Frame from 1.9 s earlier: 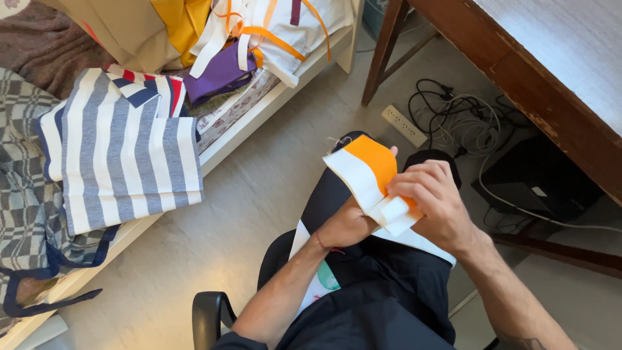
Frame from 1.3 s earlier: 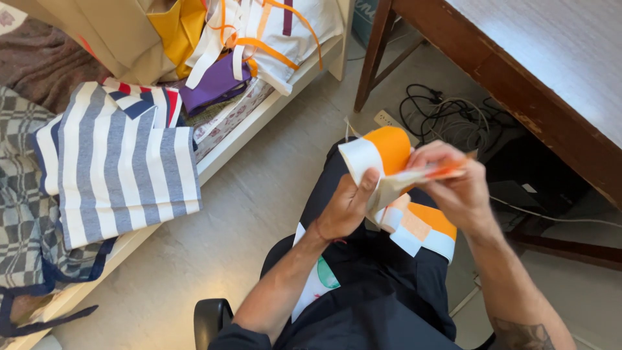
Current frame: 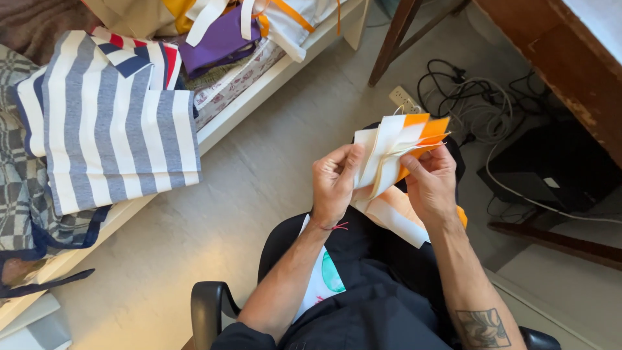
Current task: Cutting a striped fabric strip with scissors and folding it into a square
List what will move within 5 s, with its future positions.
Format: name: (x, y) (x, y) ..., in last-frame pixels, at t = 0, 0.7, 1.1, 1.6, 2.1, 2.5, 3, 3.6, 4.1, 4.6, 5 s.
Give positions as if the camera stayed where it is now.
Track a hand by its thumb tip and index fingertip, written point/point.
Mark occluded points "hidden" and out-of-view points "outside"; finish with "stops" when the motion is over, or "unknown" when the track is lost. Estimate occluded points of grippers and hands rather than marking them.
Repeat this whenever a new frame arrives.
folded orange and white fabric strip: (397, 148) (391, 154) (387, 156) (383, 151) (381, 156) (384, 160) (386, 167) (389, 174) (397, 168) (400, 175) (393, 167)
left hand: (357, 148)/(365, 160) (365, 146)/(368, 137) (352, 141)/(362, 146) (371, 141)/(370, 170) (375, 137)/(375, 170) (392, 165)/(374, 175) (362, 166)/(380, 179) (372, 168)/(403, 172) (383, 175)/(406, 164) (376, 152)/(399, 186) (374, 158)/(377, 173)
right hand: (402, 156)/(413, 140) (395, 152)/(406, 140) (395, 153)/(404, 143) (398, 152)/(417, 139) (396, 157)/(404, 154) (398, 161)/(402, 159) (400, 160)/(404, 158) (394, 170)/(403, 168) (403, 163)/(412, 167) (415, 162)/(423, 161) (407, 161)/(419, 158)

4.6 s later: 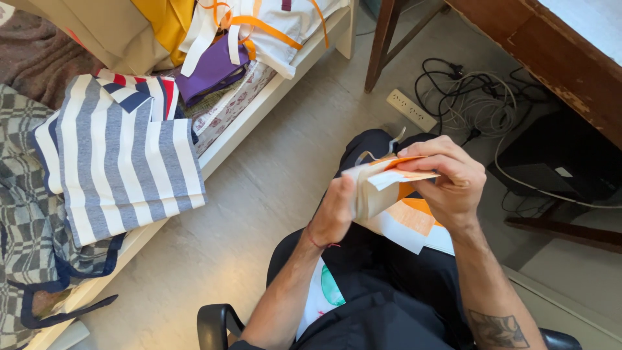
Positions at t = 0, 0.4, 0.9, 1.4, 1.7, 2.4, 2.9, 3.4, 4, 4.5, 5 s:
folded orange and white fabric strip: (381, 182) (377, 174) (381, 177) (374, 180) (370, 180) (369, 176) stops
left hand: (352, 162)/(383, 193) (356, 167)/(363, 182) (372, 171)/(368, 160) (366, 175)/(349, 160) (345, 162)/(334, 148) (334, 166)/(326, 147) (335, 171)/(335, 159) (359, 176)/(358, 157) (341, 173)/(337, 144) (344, 173)/(341, 144) (339, 165)/(347, 151)

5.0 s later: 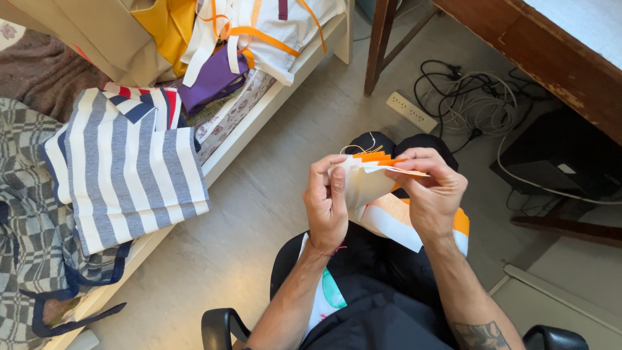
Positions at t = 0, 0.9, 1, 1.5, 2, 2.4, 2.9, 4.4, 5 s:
folded orange and white fabric strip: (369, 177) (367, 176) (366, 177) (369, 184) (364, 180) (367, 181) (369, 181) (379, 202) (370, 193)
left hand: (335, 168)/(343, 154) (337, 173)/(330, 142) (335, 171)/(330, 141) (341, 185)/(335, 152) (348, 189)/(337, 153) (361, 186)/(373, 167) (369, 180)/(372, 208) (370, 214)/(395, 200) (364, 196)/(391, 196)
right hand: (383, 170)/(396, 165) (373, 179)/(378, 180) (377, 179)/(382, 182) (381, 175)/(390, 168) (361, 181)/(371, 178) (373, 172)/(382, 168) (371, 173)/(376, 158) (382, 203)/(390, 198) (380, 186)/(400, 168)

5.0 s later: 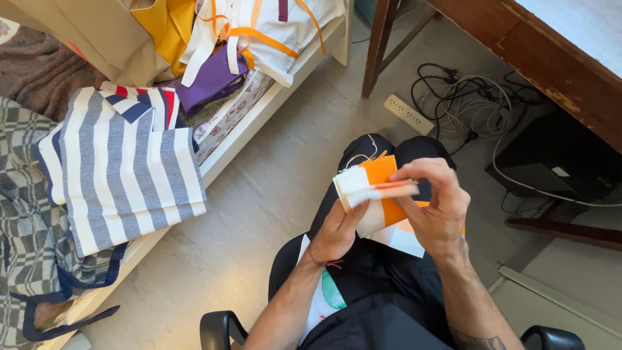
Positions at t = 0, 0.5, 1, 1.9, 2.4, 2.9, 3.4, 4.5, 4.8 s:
folded orange and white fabric strip: (372, 193) (378, 193) (373, 199) (375, 190) (364, 189) (362, 189) (363, 191) (361, 192) (381, 208)
left hand: (366, 196)/(392, 197) (372, 198)/(380, 226) (371, 195)/(388, 216) (357, 195)/(382, 184) (352, 191)/(374, 174) (340, 188)/(362, 168) (346, 193)/(367, 173) (339, 185)/(361, 172) (369, 218)/(393, 189)
right hand: (382, 186)/(403, 169) (378, 196)/(399, 139) (387, 199)/(399, 187) (386, 188)/(403, 181) (384, 182)/(393, 177) (388, 189)/(397, 183) (395, 182)/(401, 180) (398, 192)/(399, 200) (399, 217)/(410, 212)

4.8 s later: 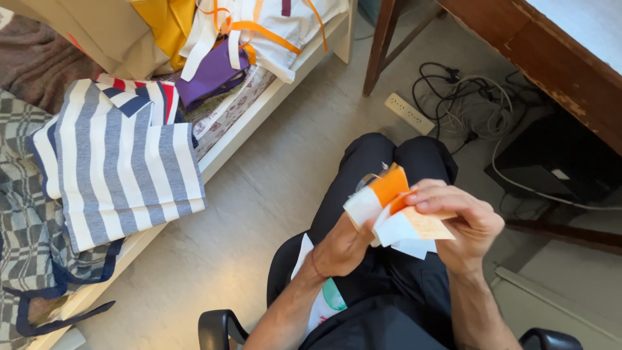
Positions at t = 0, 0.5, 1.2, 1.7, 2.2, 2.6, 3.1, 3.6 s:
folded orange and white fabric strip: (387, 208) (389, 216) (380, 203) (384, 202) (381, 205) (375, 203) (382, 208) (385, 212)
left hand: (375, 218)/(399, 189) (385, 228)/(409, 198) (376, 220)/(395, 208) (381, 218)/(397, 219) (364, 210)/(389, 212) (353, 196)/(378, 210) (347, 202)/(376, 201) (362, 212)/(378, 238)
right hand: (406, 218)/(416, 213) (423, 218)/(420, 222) (405, 191)/(396, 209) (407, 201)/(407, 205) (405, 192)/(403, 203) (404, 192)/(409, 195) (395, 202)/(409, 198) (389, 201)/(417, 207)

